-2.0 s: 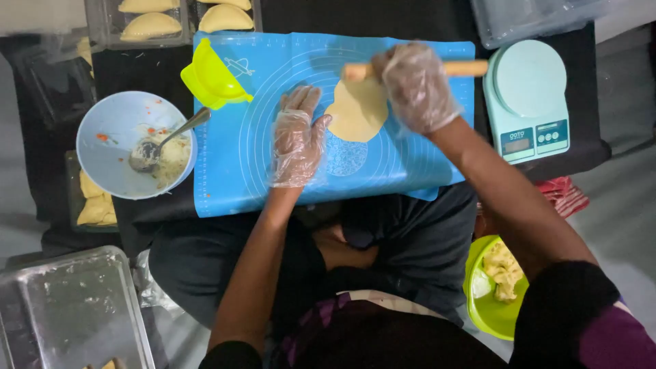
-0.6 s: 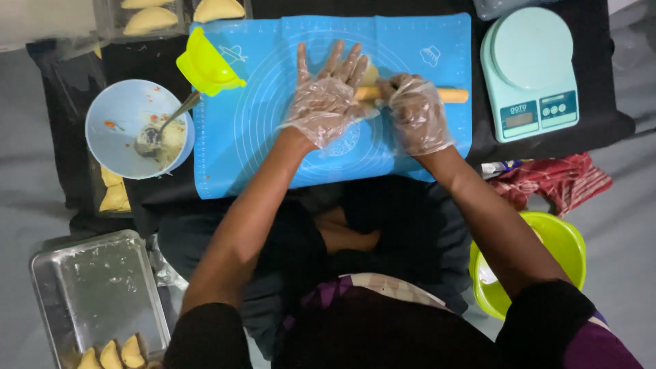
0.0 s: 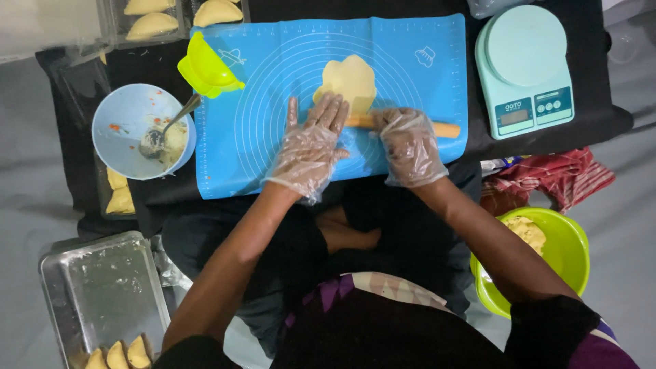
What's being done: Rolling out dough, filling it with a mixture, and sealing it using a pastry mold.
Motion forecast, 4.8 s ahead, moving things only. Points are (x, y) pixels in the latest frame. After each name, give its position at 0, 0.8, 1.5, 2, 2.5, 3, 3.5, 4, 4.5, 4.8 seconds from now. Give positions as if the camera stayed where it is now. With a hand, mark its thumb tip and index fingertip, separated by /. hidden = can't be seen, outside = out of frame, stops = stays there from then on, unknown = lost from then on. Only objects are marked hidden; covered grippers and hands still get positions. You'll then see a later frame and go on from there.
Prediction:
wooden rolling pin: (385, 122) (394, 108) (383, 142) (387, 123) (342, 133) (342, 168) (355, 161) (389, 152) (443, 93) (418, 24)
blue silicone baking mat: (331, 105) (331, 105) (331, 105) (331, 105) (331, 105) (331, 105) (331, 105) (331, 105) (329, 113) (322, 127)
left hand: (348, 152)/(345, 103) (348, 137)/(343, 91) (337, 170)/(328, 123) (350, 116)/(348, 75) (324, 139)/(313, 100) (346, 129)/(348, 71) (402, 124)/(386, 68) (368, 114)/(365, 74) (378, 54)/(381, 20) (367, 53)/(367, 37)
right hand: (372, 122)/(372, 111) (375, 104)/(382, 101) (367, 137)/(377, 141) (367, 113)/(374, 129) (340, 144)/(349, 143) (348, 165)/(341, 170) (353, 199)/(343, 208) (385, 193)/(374, 195) (444, 147)/(449, 148) (442, 67)/(447, 44)

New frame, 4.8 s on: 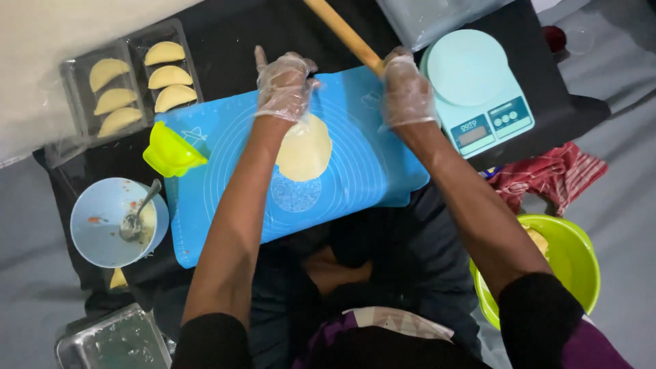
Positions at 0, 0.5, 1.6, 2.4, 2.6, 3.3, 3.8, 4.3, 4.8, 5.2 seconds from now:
wooden rolling pin: (359, 47) (357, 36) (361, 4) (317, 161) (331, 161) (320, 167) (346, 152) (301, 148) (283, 158) (266, 158)
blue silicone baking mat: (292, 159) (295, 156) (297, 132) (304, 127) stops
left hand: (316, 84)/(313, 69) (316, 87)/(323, 51) (262, 60)/(248, 60) (329, 105)/(319, 75) (346, 97)/(332, 59) (348, 100)/(335, 67) (382, 124)/(374, 97) (304, 189)/(295, 183) (289, 201)/(277, 196) (278, 209)/(267, 198)
right hand: (392, 81)/(392, 59) (390, 63)/(382, 47) (381, 18)/(376, 7) (320, 187)/(313, 203) (331, 193)/(330, 209) (324, 209)/(320, 218) (344, 204)/(340, 221) (346, 162)/(355, 164) (294, 135)/(270, 112) (263, 125)/(231, 106)

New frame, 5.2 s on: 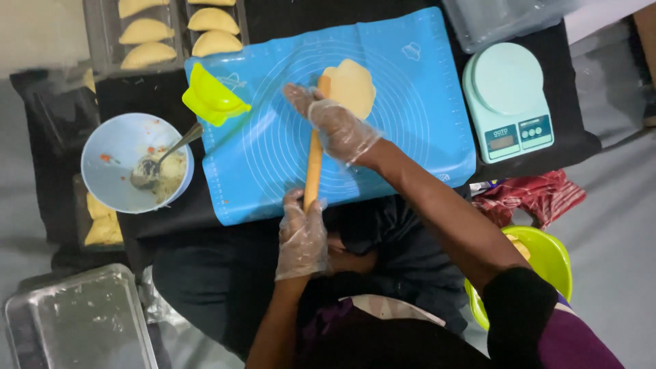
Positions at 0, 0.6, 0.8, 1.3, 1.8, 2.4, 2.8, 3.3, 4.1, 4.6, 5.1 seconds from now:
wooden rolling pin: (316, 152) (316, 155) (313, 154) (334, 155) (303, 155) (322, 162) (311, 151) (317, 149) (328, 149) (351, 157) (342, 146)
left hand: (318, 205)/(303, 192) (329, 209)/(309, 204) (326, 210)/(304, 208) (331, 206)/(337, 217) (305, 205)/(311, 219) (323, 218)/(320, 217) (307, 211)/(311, 219) (299, 200)/(281, 192) (316, 206)/(307, 205) (347, 219)/(347, 224) (346, 214)/(333, 207)
right hand: (320, 118)/(292, 91) (334, 133)/(309, 104) (328, 131)/(301, 103) (365, 134)/(335, 105) (312, 127)/(280, 107) (336, 138)/(303, 116) (319, 129)/(286, 90) (345, 115)/(330, 90) (349, 118)/(336, 87) (403, 140)/(384, 105) (353, 114)/(337, 96)

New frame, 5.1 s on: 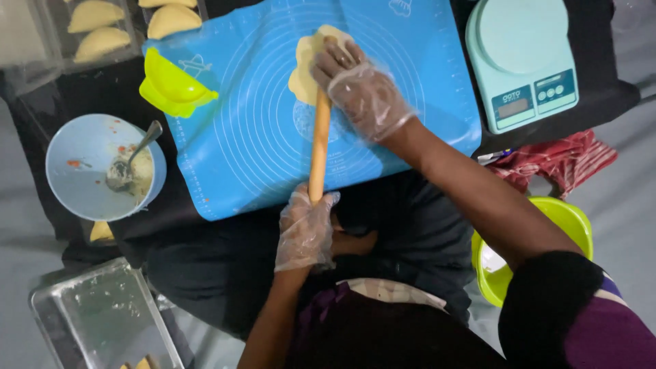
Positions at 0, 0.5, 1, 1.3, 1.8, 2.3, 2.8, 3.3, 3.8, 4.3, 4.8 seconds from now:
wooden rolling pin: (322, 125) (356, 125) (357, 117) (350, 116) (366, 111) (399, 92) (387, 109) (381, 119) (387, 94) (387, 118) (385, 101)
left hand: (331, 197)/(319, 191) (357, 192)/(359, 188) (358, 185)/(361, 184) (354, 188)/(359, 189) (385, 195)/(381, 195) (369, 102)/(353, 95) (350, 126)/(346, 82) (349, 154)/(339, 108) (337, 116)/(333, 78) (334, 151)/(329, 113) (328, 111)/(331, 72)
right hand: (331, 88)/(311, 68) (377, 100)/(365, 61) (381, 83)/(362, 49) (382, 88)/(363, 43) (370, 141)/(385, 109) (404, 93)/(406, 91) (390, 115)/(387, 109) (377, 132)/(380, 114) (392, 103)/(395, 104) (395, 116)/(395, 114) (390, 99)/(389, 98)

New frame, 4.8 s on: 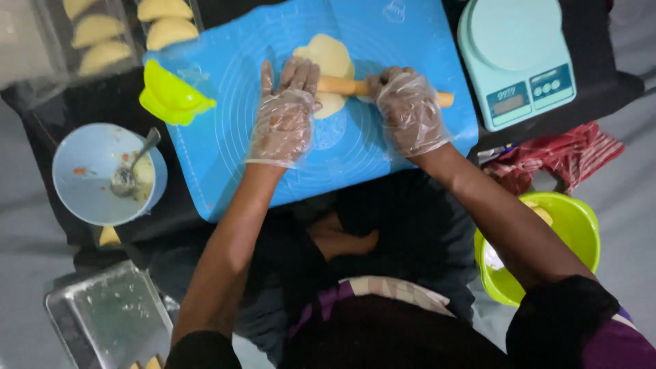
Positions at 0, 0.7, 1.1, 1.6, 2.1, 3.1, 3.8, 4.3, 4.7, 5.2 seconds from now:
wooden rolling pin: (371, 89) (358, 123) (355, 136) (358, 124) (385, 123) (397, 106) (380, 53) (383, 21) (385, 30) (383, 24)
left hand: (317, 105)/(316, 66) (314, 135)/(301, 95) (314, 142)/(305, 101) (355, 125)/(324, 81) (390, 84)/(358, 41) (437, 89)/(432, 36) (338, 88)/(314, 35) (342, 31)/outside (313, 47)/outside (330, 44)/outside
right hand: (374, 86)/(373, 85) (366, 116)/(363, 107) (367, 135)/(367, 124) (371, 145)/(373, 133) (398, 150)/(402, 139) (407, 127)/(410, 120) (387, 47)/(396, 43) (377, 11)/(388, 24) (387, 32)/(377, 31) (366, 16)/(374, 22)

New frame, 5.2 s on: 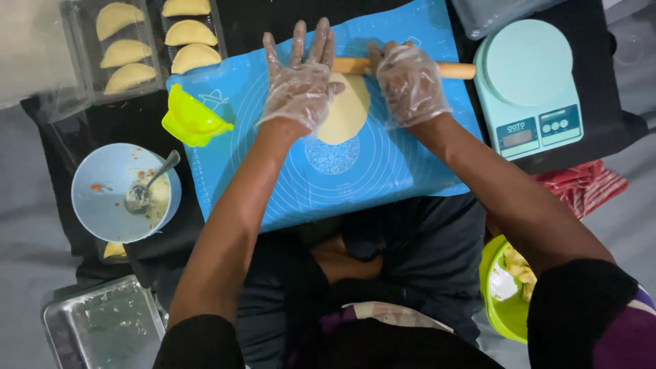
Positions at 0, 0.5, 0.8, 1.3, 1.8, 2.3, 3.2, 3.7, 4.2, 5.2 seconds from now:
wooden rolling pin: (390, 68) (398, 120) (407, 120) (397, 109) (348, 136) (328, 159) (338, 160) (406, 96) (396, 129) (471, 106)
lime green pastry mold: (194, 119) (194, 119) (194, 119) (194, 119) (194, 119) (194, 119) (194, 119) (194, 119) (194, 119) (326, 145)
left hand: (338, 81)/(327, 33) (347, 124)/(334, 77) (364, 116)/(356, 66) (329, 67)/(329, 18) (313, 104)/(335, 78) (300, 114)/(308, 81) (317, 108)/(322, 83) (335, 103)/(334, 65) (340, 153)/(337, 122) (321, 132)/(292, 96)
right hand: (374, 60)/(381, 65) (390, 102)/(395, 107) (392, 105)/(396, 111) (386, 97)/(388, 89) (344, 142)/(340, 101) (333, 139)/(324, 102) (331, 152)/(325, 122) (374, 86)/(374, 80) (376, 106)/(388, 103) (363, 153)/(363, 118)

